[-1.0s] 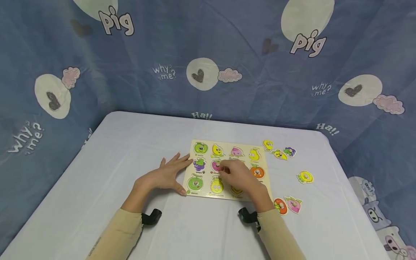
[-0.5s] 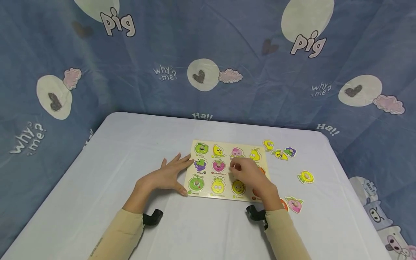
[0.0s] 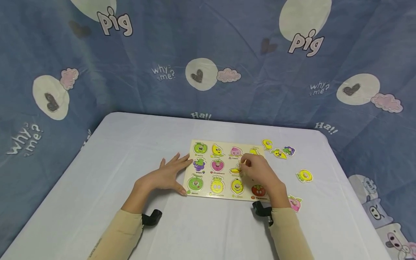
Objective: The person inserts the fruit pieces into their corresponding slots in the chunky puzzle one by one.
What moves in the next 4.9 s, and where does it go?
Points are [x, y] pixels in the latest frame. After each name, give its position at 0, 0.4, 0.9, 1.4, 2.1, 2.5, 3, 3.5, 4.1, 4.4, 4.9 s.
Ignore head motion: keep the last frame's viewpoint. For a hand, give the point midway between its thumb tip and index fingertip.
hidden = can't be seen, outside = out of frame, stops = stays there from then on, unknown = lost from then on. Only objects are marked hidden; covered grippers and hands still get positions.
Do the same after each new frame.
yellow pineapple puzzle piece: [305, 176] [305, 176] [305, 176] [305, 176] [305, 176] [303, 176] [303, 177] [303, 177] [295, 174] [293, 173] [288, 172]
right hand: [234, 165] [250, 161] [267, 160] [282, 163] [293, 167] [296, 173] [296, 176] [295, 176] [288, 173] [286, 172] [281, 171]

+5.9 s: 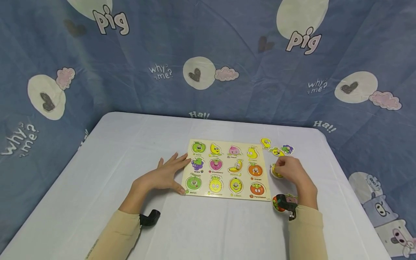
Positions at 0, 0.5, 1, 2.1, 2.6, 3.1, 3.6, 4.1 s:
yellow pineapple puzzle piece: [277, 171] [271, 170] [266, 169] [250, 170] [242, 171] [234, 174] [228, 177] [220, 182]
right hand: [269, 170] [264, 168] [259, 167] [243, 167] [235, 170] [228, 172] [221, 175] [213, 179]

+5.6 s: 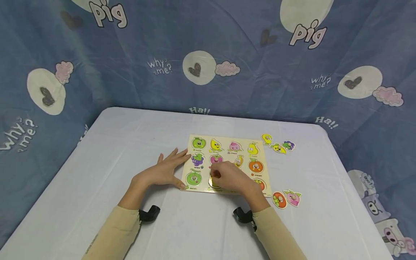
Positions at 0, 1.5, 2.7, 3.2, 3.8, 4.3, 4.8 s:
right hand: [207, 179] [212, 176] [231, 174] [241, 178] [259, 182] [266, 193] [272, 201]

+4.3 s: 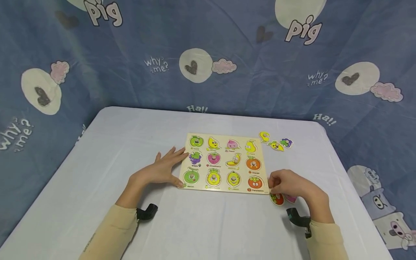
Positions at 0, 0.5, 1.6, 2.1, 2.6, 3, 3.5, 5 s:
red-orange persimmon puzzle piece: [277, 198] [277, 197] [270, 192] [264, 188] [258, 185] [255, 183] stops
right hand: [263, 190] [269, 198] [264, 191] [258, 186] [253, 185] [248, 183] [247, 182] [263, 183]

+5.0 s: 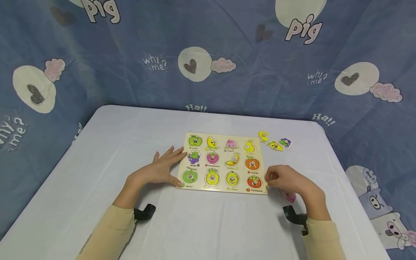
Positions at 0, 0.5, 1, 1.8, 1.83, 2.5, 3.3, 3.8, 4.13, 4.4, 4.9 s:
pink peach puzzle piece: [290, 196] [290, 196] [289, 196] [288, 195] [288, 195] [283, 189] [275, 179] [268, 173] [263, 170] [260, 169] [252, 163]
right hand: [262, 183] [276, 189] [280, 193] [280, 193] [280, 193] [276, 188] [269, 178] [263, 172] [259, 171] [257, 169] [251, 164]

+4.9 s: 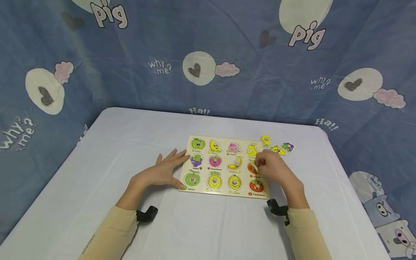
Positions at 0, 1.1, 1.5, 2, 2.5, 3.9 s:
pink peach puzzle piece: [255, 166] [245, 158] [241, 156] [238, 154] [237, 153] [234, 148]
right hand: [253, 167] [241, 156] [237, 155] [232, 153] [230, 153] [225, 149]

